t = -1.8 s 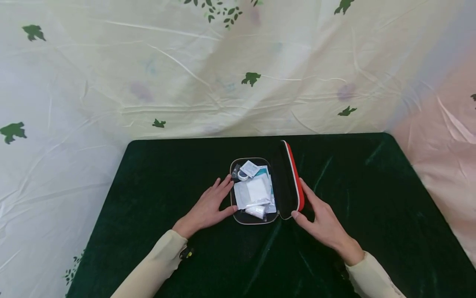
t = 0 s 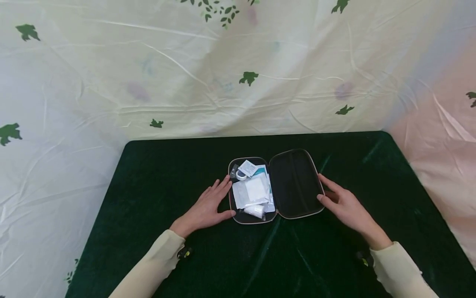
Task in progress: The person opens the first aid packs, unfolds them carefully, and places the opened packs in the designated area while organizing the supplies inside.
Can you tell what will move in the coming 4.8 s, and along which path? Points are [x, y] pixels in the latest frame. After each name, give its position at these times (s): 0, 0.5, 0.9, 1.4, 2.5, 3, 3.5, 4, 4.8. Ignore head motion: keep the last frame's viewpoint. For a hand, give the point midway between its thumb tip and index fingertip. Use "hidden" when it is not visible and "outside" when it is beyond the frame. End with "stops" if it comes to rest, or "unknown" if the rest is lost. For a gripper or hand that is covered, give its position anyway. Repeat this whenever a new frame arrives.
white square gauze packet: [251, 192] [251, 192] [251, 192] [251, 192] [251, 192] [251, 192] [251, 192] [255, 191] [262, 190]
right hand: [319, 184] [320, 187] [320, 190] [320, 190] [319, 187] [309, 180] [289, 180] [274, 180] [275, 181]

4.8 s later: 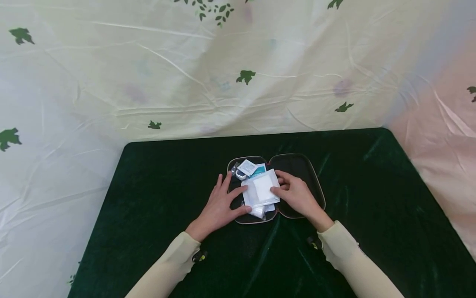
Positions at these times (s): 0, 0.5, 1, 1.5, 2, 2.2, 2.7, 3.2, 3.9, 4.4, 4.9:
white square gauze packet: [261, 189] [273, 187] [294, 181] [308, 178] [317, 174] [318, 172] [313, 171] [304, 170] [296, 173] [289, 173] [291, 173]
left hand: [250, 197] [250, 192] [250, 192] [258, 194] [277, 206] [279, 209] unknown
right hand: [274, 180] [287, 177] [309, 174] [323, 171] [333, 168] [333, 166] [327, 164] [319, 163] [310, 166] [303, 166] [304, 166]

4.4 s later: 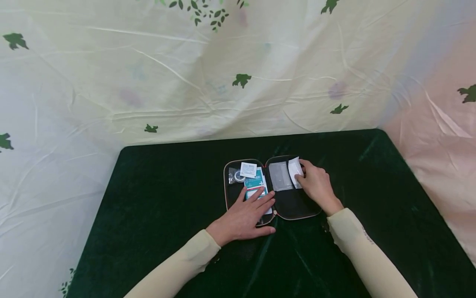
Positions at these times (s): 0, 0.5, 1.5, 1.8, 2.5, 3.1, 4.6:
teal and white packet: [254, 183] [254, 183] [254, 183] [254, 183] [254, 183] [254, 183] [269, 186]
right hand: [299, 168] [301, 167] [297, 176] [297, 176] [296, 176] [279, 180] [276, 180]

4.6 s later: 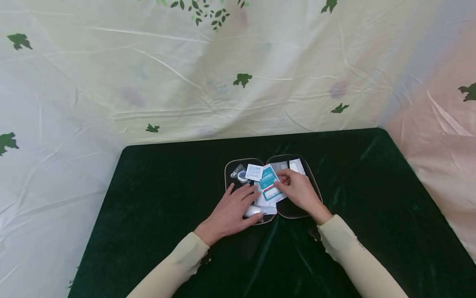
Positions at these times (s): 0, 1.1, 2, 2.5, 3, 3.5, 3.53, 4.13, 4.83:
teal and white packet: [270, 185] [303, 179] [314, 182] [309, 183] [308, 185] [299, 191] [299, 191] [294, 192] [289, 195]
left hand: [263, 204] [257, 191] [281, 206] unknown
right hand: [277, 179] [310, 174] [321, 176] [316, 179] [315, 180] [305, 185] [305, 185] [302, 186] [301, 188]

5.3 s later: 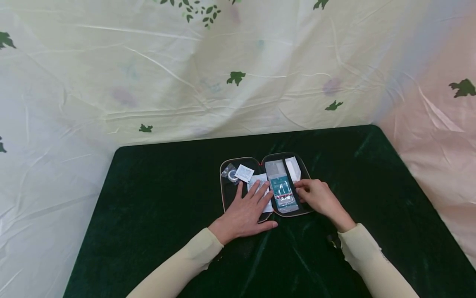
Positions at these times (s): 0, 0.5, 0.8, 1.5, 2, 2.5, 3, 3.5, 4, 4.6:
white printed rectangular packet: [260, 190] [260, 190] [260, 190] [260, 190] [260, 192] [263, 193] [266, 192] [272, 191] [286, 186] [301, 182]
right hand: [296, 187] [299, 184] [295, 180] [275, 183] [268, 186] [269, 185] [271, 185] [277, 183] [293, 178] [309, 174]

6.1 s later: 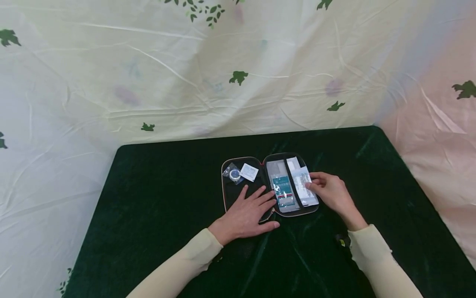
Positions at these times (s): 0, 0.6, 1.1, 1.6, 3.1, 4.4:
white printed rectangular packet: [303, 187] [299, 189] [297, 190] [294, 192] [285, 193] [285, 193]
right hand: [309, 179] [306, 182] [305, 182] [301, 184] stops

